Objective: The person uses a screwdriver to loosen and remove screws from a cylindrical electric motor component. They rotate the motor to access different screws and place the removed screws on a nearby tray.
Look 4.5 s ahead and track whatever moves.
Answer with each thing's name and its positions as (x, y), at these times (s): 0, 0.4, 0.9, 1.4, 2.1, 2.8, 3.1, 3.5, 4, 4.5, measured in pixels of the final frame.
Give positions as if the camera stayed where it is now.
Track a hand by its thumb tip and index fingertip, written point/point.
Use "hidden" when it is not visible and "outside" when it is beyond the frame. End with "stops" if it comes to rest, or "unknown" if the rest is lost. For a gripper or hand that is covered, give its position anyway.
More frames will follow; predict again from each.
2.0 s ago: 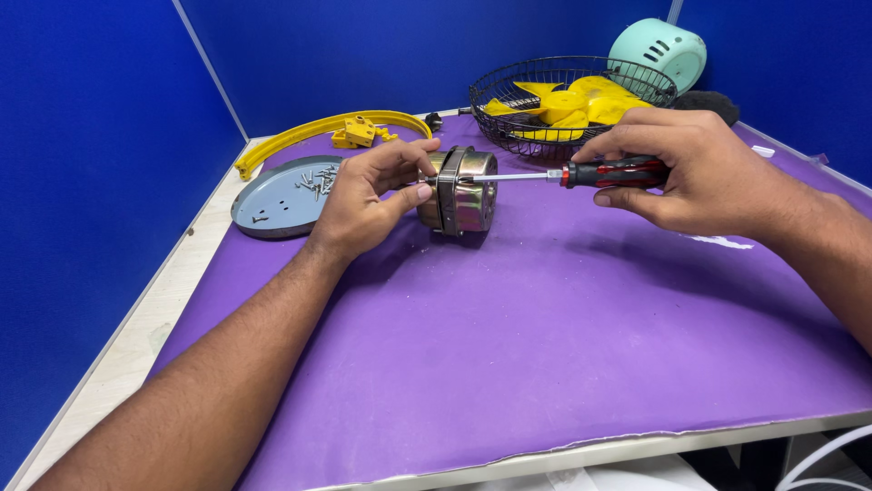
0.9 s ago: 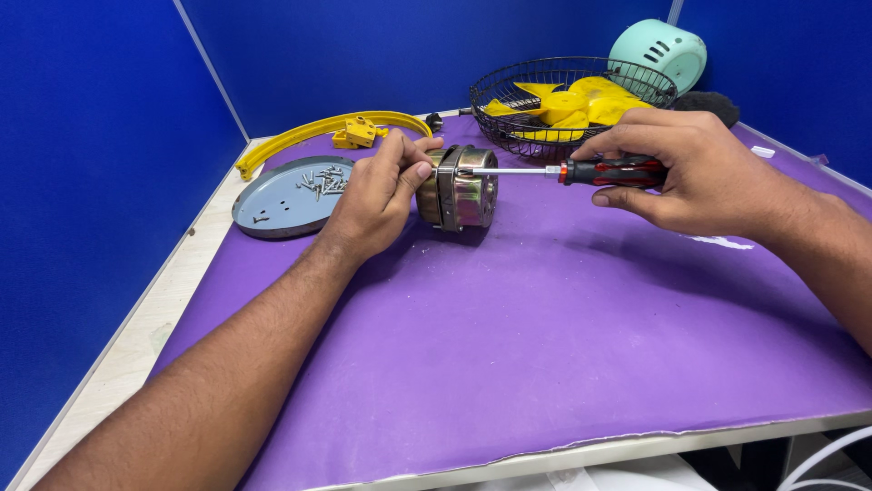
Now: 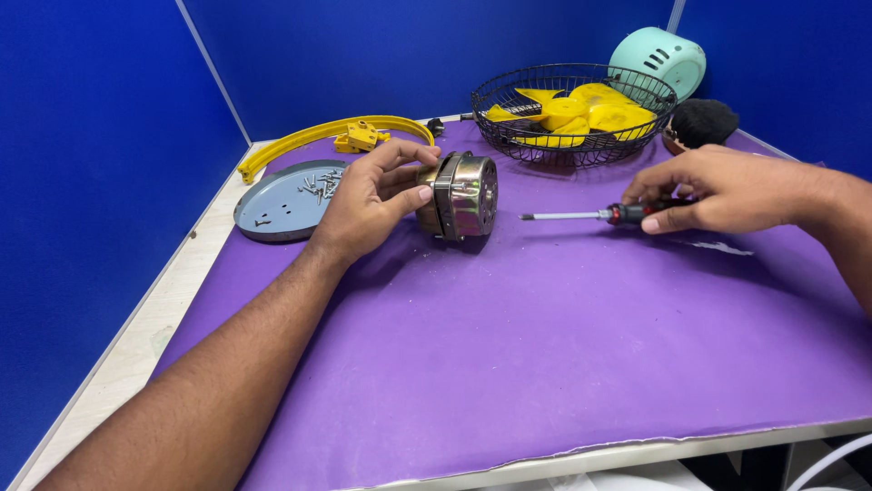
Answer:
long silver screw: hidden hidden (471, 176) (462, 173) (441, 244) (361, 254) (330, 257) (334, 254) hidden hidden
left hand: (427, 193)/(431, 167) (440, 180)/(439, 171) (451, 168)/(438, 162) (436, 197)/(431, 173) (434, 193)/(427, 167) (341, 214)/(350, 194) (349, 213)/(362, 192) (430, 233)/(409, 194) (448, 211)/(424, 177) (436, 182)/(432, 151)
right hand: (634, 232)/(623, 203) (546, 187)/(543, 163) (484, 173)/(493, 166) (476, 174)/(481, 165) (465, 246)/(460, 238) (357, 260)/(346, 259) (350, 246)/(331, 243) (456, 158)/(439, 148) (503, 235)/(475, 138) (494, 171)/(484, 172)

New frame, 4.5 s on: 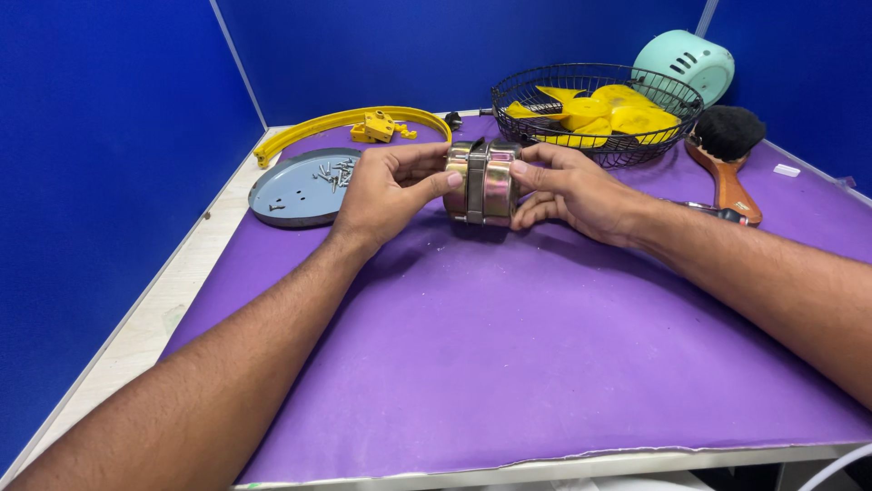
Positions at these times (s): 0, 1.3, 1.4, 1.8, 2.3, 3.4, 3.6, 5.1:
red and black screwdriver: (692, 206) (589, 206) (598, 198) (598, 194) (591, 191) stops
left hand: (456, 176)/(453, 144) (479, 211)/(468, 135) (476, 192)/(475, 131) (477, 192)/(470, 145) (485, 201)/(473, 134) (470, 186)/(476, 138) (472, 185)/(477, 137) (454, 172)/(470, 137)
right hand: (515, 167)/(504, 167) (595, 215)/(576, 199) (607, 206)/(587, 192) (611, 201)/(588, 190) (607, 206)/(591, 190) (606, 207)/(607, 210) (607, 209)/(608, 190) (621, 213)/(618, 190)

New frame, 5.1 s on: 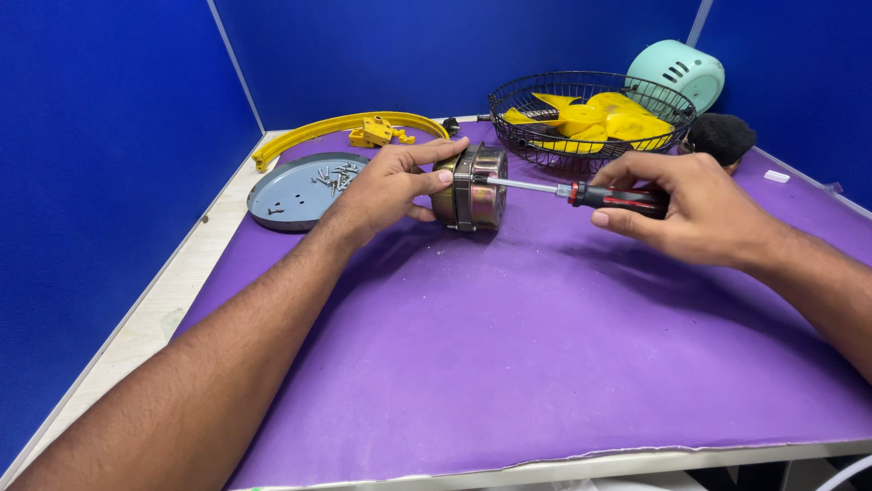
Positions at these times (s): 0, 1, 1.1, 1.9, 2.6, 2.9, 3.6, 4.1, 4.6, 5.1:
right hand: (613, 215)/(611, 193) (626, 199)/(612, 183) (625, 213)/(613, 179) (628, 208)/(619, 178) (621, 201)/(608, 188) (614, 220)/(604, 177) (610, 227)/(593, 184) (618, 203)/(594, 178) (619, 195)/(599, 183) (619, 209)/(608, 176)

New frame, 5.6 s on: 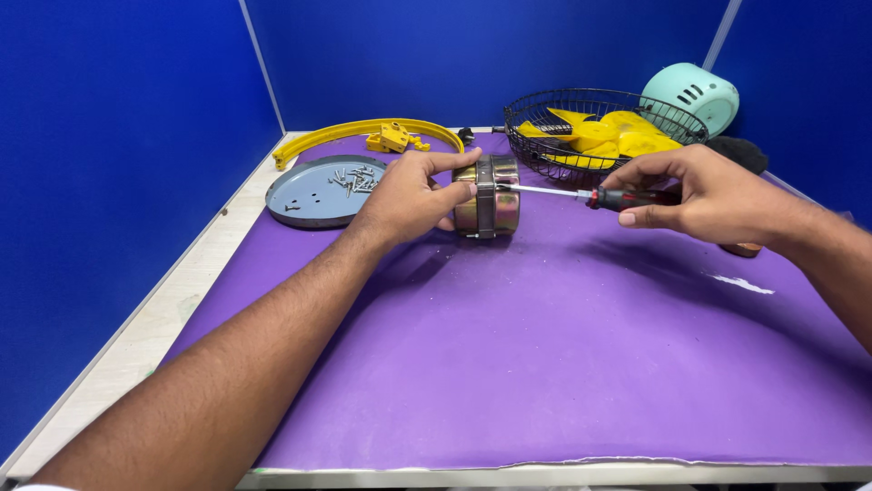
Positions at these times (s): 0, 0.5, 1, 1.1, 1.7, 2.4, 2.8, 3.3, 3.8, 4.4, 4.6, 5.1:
right hand: (619, 222)/(606, 193) (612, 209)/(609, 196) (609, 219)/(607, 198) (613, 215)/(607, 201) (615, 210)/(603, 196) (609, 221)/(605, 198) (610, 223)/(604, 191) (610, 211)/(600, 190) (604, 223)/(599, 189) (604, 225)/(601, 192) (608, 208)/(597, 195) (605, 221)/(604, 192)

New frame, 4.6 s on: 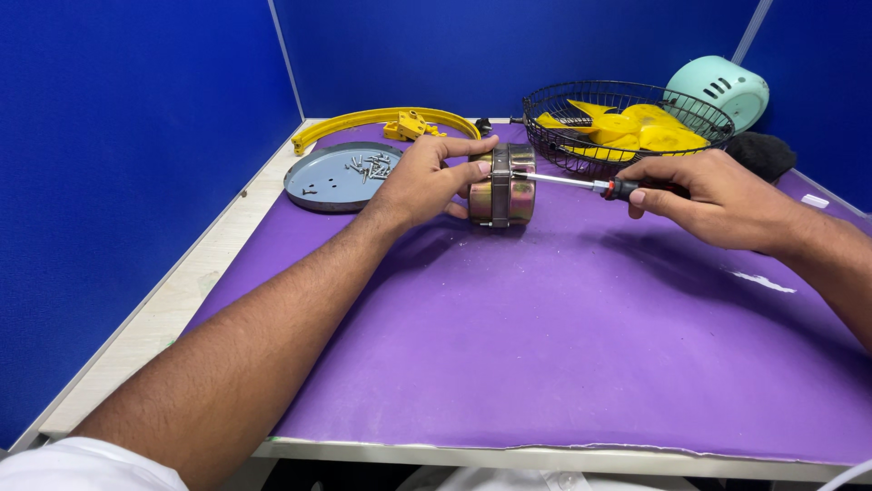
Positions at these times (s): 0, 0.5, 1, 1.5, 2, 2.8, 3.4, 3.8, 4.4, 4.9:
right hand: (629, 199)/(618, 186) (625, 213)/(626, 183) (632, 212)/(618, 176) (636, 199)/(621, 180) (635, 200)/(624, 180) (625, 217)/(628, 180) (638, 196)/(627, 176) (632, 210)/(626, 177) (632, 212)/(627, 178) (633, 200)/(621, 181)

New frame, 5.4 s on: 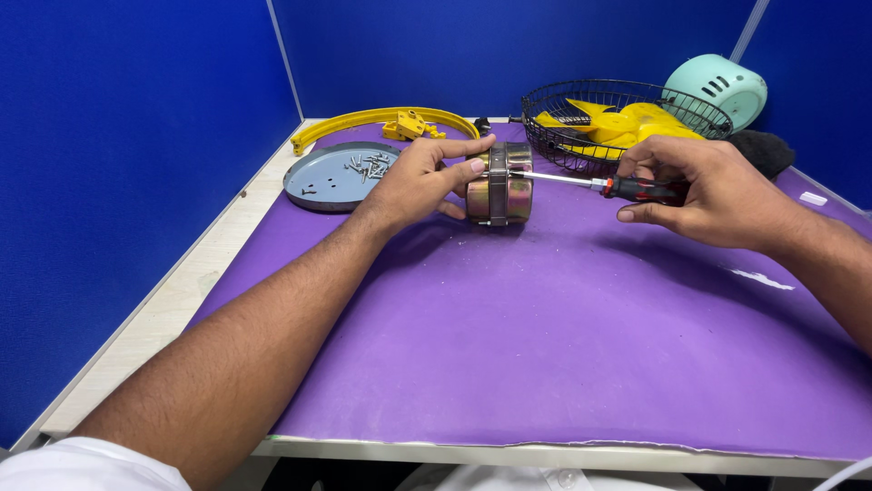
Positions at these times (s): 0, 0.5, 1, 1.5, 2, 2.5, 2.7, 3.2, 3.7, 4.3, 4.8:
red and black screwdriver: (613, 187) (612, 186) (613, 189) (615, 195) (647, 181) (558, 172) (541, 166) (565, 159) (554, 146) (576, 135) (603, 145)
long silver screw: (508, 173) (508, 173) (508, 173) (508, 173) (508, 173) (508, 173) (509, 178) (524, 185) (501, 188) (388, 230) (387, 229)
left hand: (482, 164)/(493, 138) (487, 181)/(496, 134) (483, 183)/(482, 157) (478, 176)/(473, 165) (489, 170)/(483, 164) (486, 166)/(484, 160) (486, 166)/(484, 158) (496, 176)/(491, 165) (486, 193)/(488, 176) (386, 234)/(379, 226) (439, 188)/(432, 167)
right hand: (622, 220)/(625, 180) (632, 197)/(620, 179) (627, 217)/(624, 183) (627, 225)/(627, 191) (661, 208)/(657, 189) (537, 203)/(554, 188) (514, 192)/(526, 169) (548, 190)/(560, 188) (526, 190)/(525, 187) (554, 177)/(557, 178) (592, 186)/(586, 179)

